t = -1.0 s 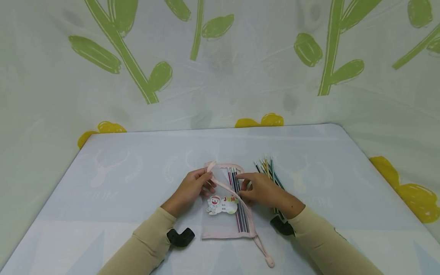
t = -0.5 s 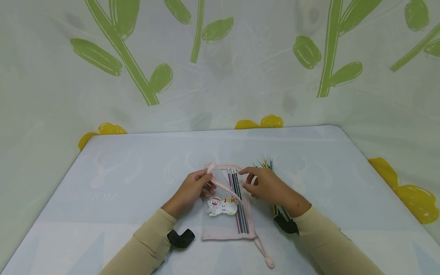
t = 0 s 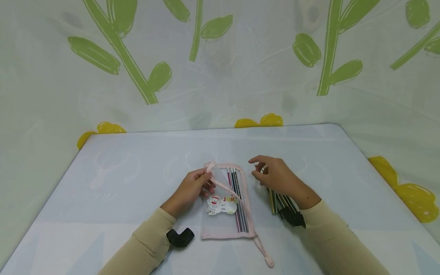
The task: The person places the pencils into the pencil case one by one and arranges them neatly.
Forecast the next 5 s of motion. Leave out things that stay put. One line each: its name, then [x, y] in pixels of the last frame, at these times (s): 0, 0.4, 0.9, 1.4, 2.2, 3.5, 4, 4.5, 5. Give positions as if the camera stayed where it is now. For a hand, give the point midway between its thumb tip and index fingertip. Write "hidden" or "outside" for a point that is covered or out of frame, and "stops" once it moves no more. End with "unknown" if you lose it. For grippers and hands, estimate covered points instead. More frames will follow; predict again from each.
teal pencil: hidden [273, 188] [273, 188] [273, 188] [276, 187] [277, 180] [266, 177] [253, 178] [248, 177]
right hand: [249, 170] [259, 162] [268, 160] [269, 162] [270, 165] [273, 152] [263, 150] [254, 152] [249, 156]

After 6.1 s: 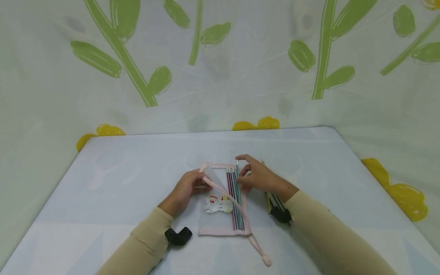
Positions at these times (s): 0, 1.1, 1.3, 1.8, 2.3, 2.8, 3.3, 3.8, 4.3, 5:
yellow pencil: [267, 198] [267, 198] [267, 198] [267, 198] [267, 198] [267, 198] [267, 198] [267, 198] [261, 182] [268, 183]
right hand: [235, 169] [230, 176] [230, 176] [236, 173] [250, 162] [260, 159] [263, 162] [262, 166] stops

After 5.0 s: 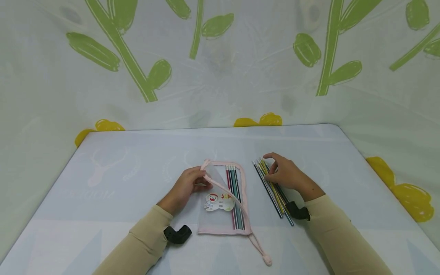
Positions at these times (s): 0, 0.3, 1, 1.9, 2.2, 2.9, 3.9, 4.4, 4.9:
yellow pencil: [272, 187] [274, 187] [274, 187] [268, 181] [268, 180] [264, 178] [242, 171] [238, 177] [236, 186]
right hand: [263, 167] [264, 166] [264, 167] [261, 162] [260, 160] [259, 153] [244, 151] [237, 158] [233, 165]

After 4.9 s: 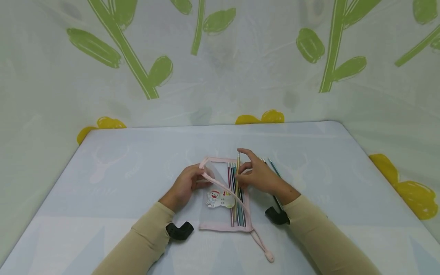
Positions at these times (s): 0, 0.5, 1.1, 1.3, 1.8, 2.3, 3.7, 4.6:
yellow pencil: [238, 183] [236, 188] [235, 193] stops
right hand: [235, 163] [233, 166] [229, 169] [228, 170] [227, 172] [226, 172] [251, 159] [270, 154]

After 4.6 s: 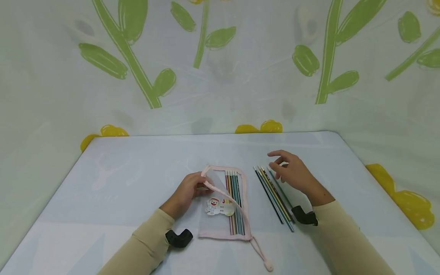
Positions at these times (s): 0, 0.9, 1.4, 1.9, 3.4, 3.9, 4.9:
teal pencil: [281, 194] [281, 194] [281, 194] [285, 195] [284, 184] [279, 182] [265, 180]
right hand: [268, 161] [273, 171] [273, 176] [272, 176] [277, 160] [271, 157] [265, 154]

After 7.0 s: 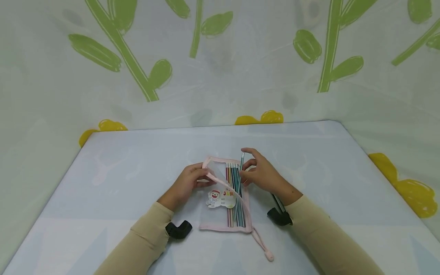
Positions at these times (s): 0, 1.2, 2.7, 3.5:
teal pencil: [241, 183] [238, 192] [235, 196] [236, 196]
right hand: [239, 162] [234, 169] [227, 172] [246, 161]

